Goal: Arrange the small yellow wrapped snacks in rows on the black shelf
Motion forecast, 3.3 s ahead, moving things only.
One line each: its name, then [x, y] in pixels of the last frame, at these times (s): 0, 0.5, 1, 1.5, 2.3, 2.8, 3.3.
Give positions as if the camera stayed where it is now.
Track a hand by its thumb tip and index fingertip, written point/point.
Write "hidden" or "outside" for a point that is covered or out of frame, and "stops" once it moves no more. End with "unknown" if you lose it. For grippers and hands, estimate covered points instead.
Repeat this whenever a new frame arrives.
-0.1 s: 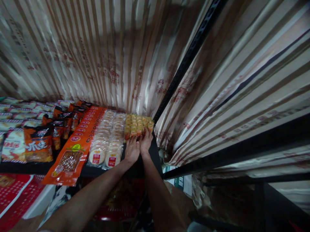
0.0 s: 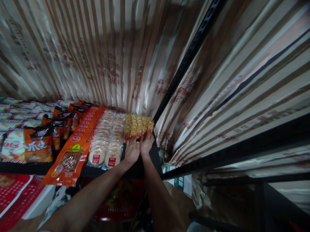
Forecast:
right hand: [143, 137]/[147, 130] [144, 138]/[145, 131] [145, 133]/[150, 128] [144, 134]/[149, 128] [147, 128]/[152, 125] [147, 128]/[153, 125] unknown

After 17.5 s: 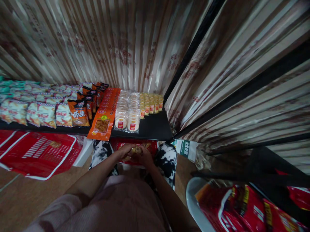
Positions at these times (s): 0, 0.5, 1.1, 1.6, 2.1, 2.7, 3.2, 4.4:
small yellow wrapped snack: [137, 150] [147, 148] [155, 140] [154, 139] [156, 137] [157, 139] [156, 124] [150, 112]
left hand: [136, 146]/[136, 149] [146, 144]/[146, 147] [154, 142]/[154, 138] [155, 145]/[156, 137] [155, 142]/[154, 134] [152, 137]/[158, 137] [151, 126]/[152, 119] [151, 119]/[153, 116]
right hand: [139, 154]/[138, 147] [150, 152]/[149, 143] [160, 141]/[159, 137] [161, 137]/[162, 137] [164, 135]/[167, 129] [158, 144]/[158, 141] [156, 128]/[158, 123] [150, 117]/[152, 113]

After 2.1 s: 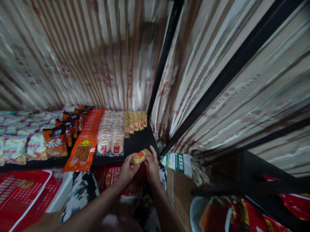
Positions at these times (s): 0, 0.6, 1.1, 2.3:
small yellow wrapped snack: [139, 157] [140, 159] [139, 143] [133, 130]
left hand: [138, 164]/[137, 154] [136, 158]/[142, 157] [135, 146]/[136, 137] [135, 137]/[136, 134]
right hand: [147, 154]/[151, 147] [142, 165]/[141, 162] [139, 147]/[142, 142] [134, 135]/[136, 131]

